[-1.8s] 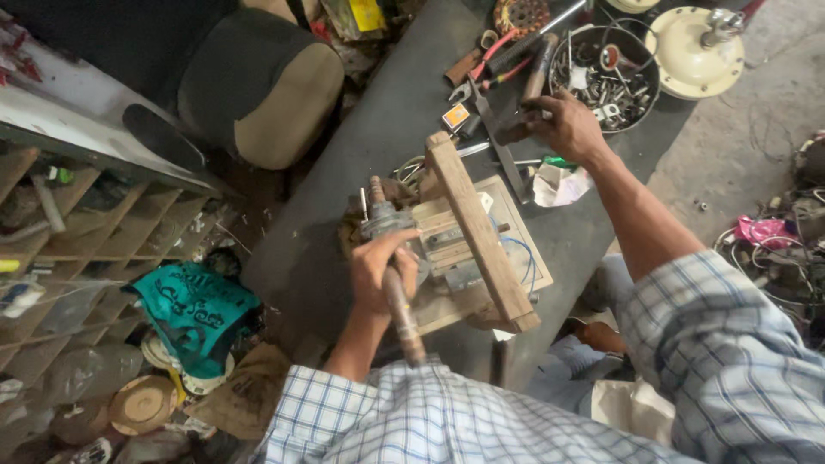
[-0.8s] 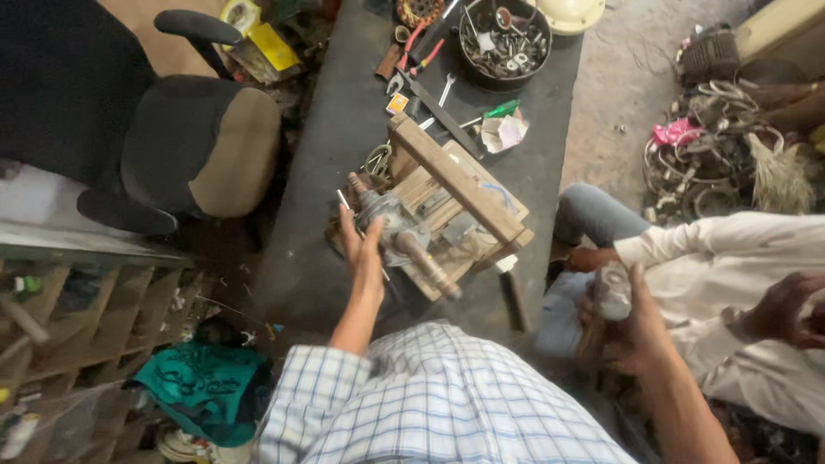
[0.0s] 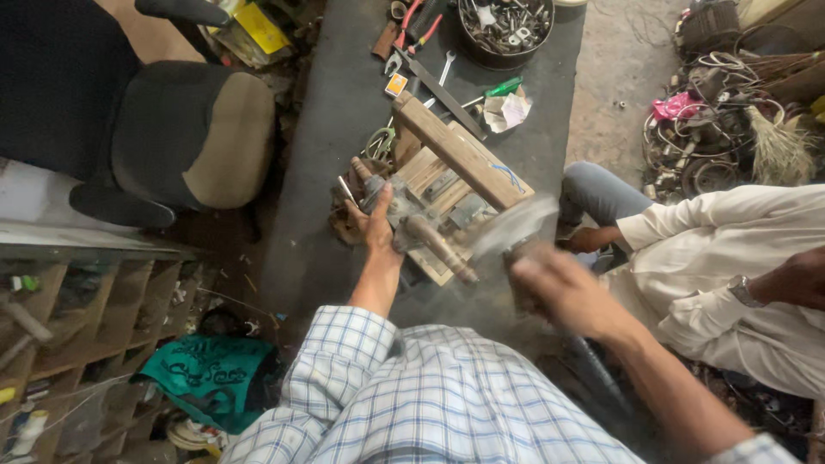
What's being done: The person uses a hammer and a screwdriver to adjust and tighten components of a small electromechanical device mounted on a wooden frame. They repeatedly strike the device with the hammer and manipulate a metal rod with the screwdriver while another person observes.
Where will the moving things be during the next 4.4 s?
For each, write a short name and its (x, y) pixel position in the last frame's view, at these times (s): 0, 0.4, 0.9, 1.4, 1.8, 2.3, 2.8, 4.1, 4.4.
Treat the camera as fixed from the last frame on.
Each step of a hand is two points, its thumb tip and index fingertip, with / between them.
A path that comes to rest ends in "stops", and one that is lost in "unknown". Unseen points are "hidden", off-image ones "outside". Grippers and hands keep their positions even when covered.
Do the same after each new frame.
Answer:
hammer with black-wrapped wooden handle: (548, 296) (652, 251) (611, 267) (530, 327) (514, 321) (491, 315) (429, 296) (418, 285) (423, 298)
left hand: (386, 191)/(348, 195) (389, 188)/(354, 191) (389, 186)/(353, 185) (388, 189)/(359, 185) (392, 185)/(358, 186) (400, 165)/(368, 145) (392, 165)/(376, 152) (393, 156)/(375, 145) (392, 160)/(364, 145)
right hand: (527, 261)/(519, 272) (637, 187)/(618, 196) (589, 205)/(567, 216) (503, 310)/(503, 311) (494, 312)/(499, 290) (489, 302)/(484, 298) (431, 288)/(430, 273) (422, 272)/(432, 260) (423, 298)/(427, 285)

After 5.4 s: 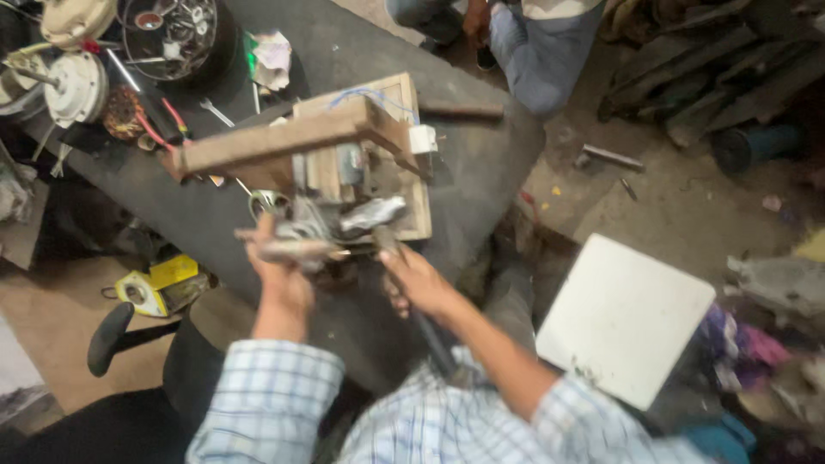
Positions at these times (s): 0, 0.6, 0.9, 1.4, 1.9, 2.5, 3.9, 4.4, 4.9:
hammer with black-wrapped wooden handle: (404, 281) (404, 280) (470, 268) (462, 295) (475, 211) (311, 164) (227, 141) (261, 151) (275, 159)
hand-cranked device on a wooden frame: (329, 174) (327, 177) (342, 176) (343, 175) (353, 174) (372, 179) (376, 159) (374, 164) (363, 159)
left hand: (278, 210)/(278, 213) (273, 216)/(277, 217) (289, 215)/(278, 224) (285, 220)/(281, 218) (280, 204)/(295, 188) (287, 215)/(295, 209) (303, 230)/(301, 218) (307, 232)/(302, 222) (300, 233)/(295, 222)
right hand: (397, 258)/(392, 258) (382, 261)/(380, 255) (466, 236)/(459, 243) (443, 266)/(447, 274) (437, 215)/(446, 138) (281, 185)/(268, 144) (208, 159)/(175, 121) (247, 163)/(219, 133) (259, 172)/(234, 147)

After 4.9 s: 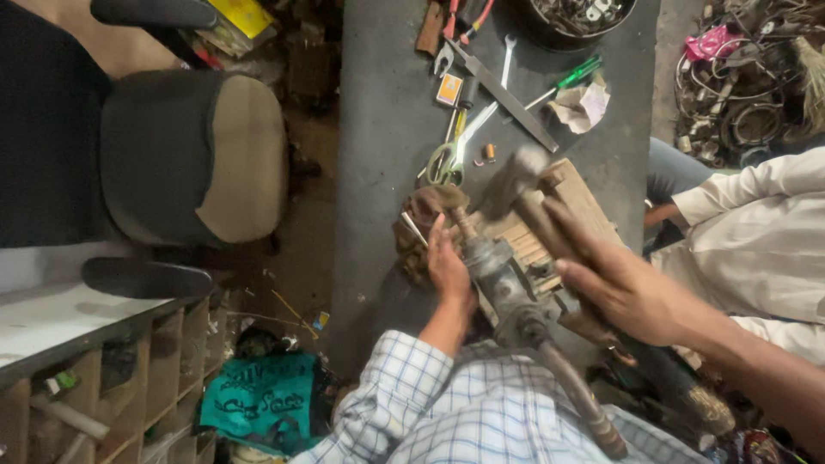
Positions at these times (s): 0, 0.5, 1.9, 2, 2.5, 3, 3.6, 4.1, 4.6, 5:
hammer with black-wrapped wooden handle: (590, 277) (581, 278) (622, 360) (641, 394) (589, 439) (579, 420) (583, 422) (581, 414) (579, 406) (578, 400)
green-handled screwdriver: (562, 82) (562, 82) (562, 82) (562, 82) (562, 82) (562, 82) (562, 82) (562, 82) (571, 56) outside
hand-cranked device on a wooden frame: (541, 258) (544, 257) (543, 261) (560, 250) stops
left hand: (444, 232)/(445, 214) (444, 235)/(447, 217) (426, 240)/(431, 226) (410, 242)/(416, 229) (483, 105)/(484, 82) (528, 99)/(539, 65) (530, 78)/(535, 51) (537, 71)/(551, 22) (566, 63)/(581, 24) (603, 0)/outside
right hand: (570, 265)/(563, 207) (568, 274)/(560, 212) (625, 378)/(621, 319) (640, 422)/(645, 363) (576, 447)/(576, 402) (560, 411)/(562, 369) (562, 399)/(570, 381) unknown

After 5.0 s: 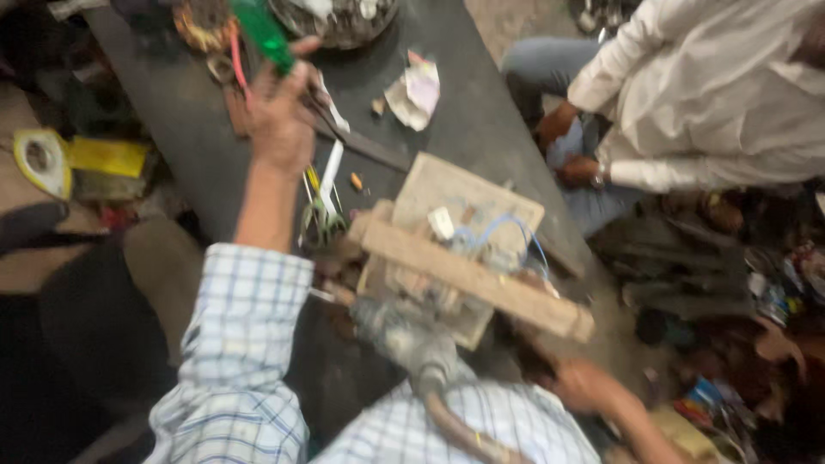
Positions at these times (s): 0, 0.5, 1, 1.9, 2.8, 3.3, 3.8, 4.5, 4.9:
hammer with black-wrapped wooden handle: (557, 380) (561, 389) (613, 351) (612, 308) (615, 311) (616, 307) (619, 311) (687, 323) (680, 338)
green-handled screwdriver: (280, 54) outside outside (552, 351) (546, 364) (561, 368) (560, 361) stops
left hand: (306, 69)/(310, 42) outside outside (561, 344)/(567, 348) (548, 356)/(549, 336) (566, 369)/(561, 347) (567, 361)/(565, 341) (556, 356)/(558, 342) (555, 357)/(562, 342)
right hand: (542, 383)/(539, 346) (538, 388)/(531, 352) (565, 358)/(547, 344) (596, 346)/(552, 317) (604, 346)/(558, 316) (600, 342)/(554, 311) (606, 349)/(559, 314) (701, 348)/(670, 302) (669, 357)/(649, 325)

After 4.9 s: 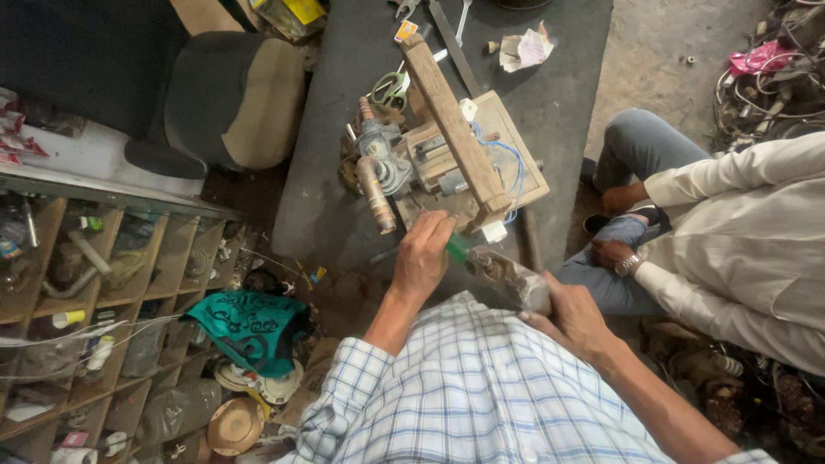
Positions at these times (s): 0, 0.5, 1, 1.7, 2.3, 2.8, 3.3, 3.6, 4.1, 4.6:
hammer with black-wrapped wooden handle: (544, 309) (539, 311) (546, 299) (551, 288) (550, 280) (544, 280) (542, 294) (552, 304) (551, 290) (556, 288)
right hand: (525, 316)/(530, 287) (523, 313)/(525, 287) (533, 310)/(537, 271) (534, 298)/(536, 270) (534, 293)/(537, 256) (532, 293)/(535, 260) (526, 306)/(534, 278) (531, 306)/(542, 281) (538, 304)/(553, 282) (542, 300)/(556, 289)

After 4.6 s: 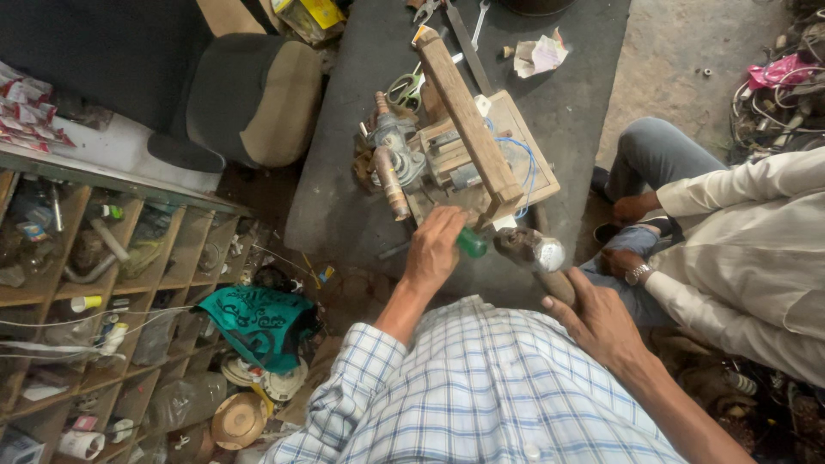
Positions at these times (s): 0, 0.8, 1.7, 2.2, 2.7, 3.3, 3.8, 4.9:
hammer with black-wrapped wooden handle: (559, 289) (548, 296) (549, 268) (561, 278) (562, 270) (567, 263) (570, 269) (575, 276)
green-handled screwdriver: (454, 232) (452, 224) (453, 240) (459, 214) (462, 212) (467, 209) (463, 209) (461, 216)
left hand: (451, 230)/(466, 213) (453, 220)/(464, 208) (452, 239)/(467, 223) (460, 216)/(473, 201) (460, 212)/(472, 197) (467, 212)/(478, 197) (472, 207)/(475, 203) (480, 219)/(478, 215)
right hand: (545, 300)/(560, 290) (534, 301)/(539, 267) (543, 282)/(559, 271) (553, 288)/(567, 285) (556, 284)/(568, 280) (561, 276)/(571, 269) (560, 284)/(564, 264) (561, 288)/(571, 266)

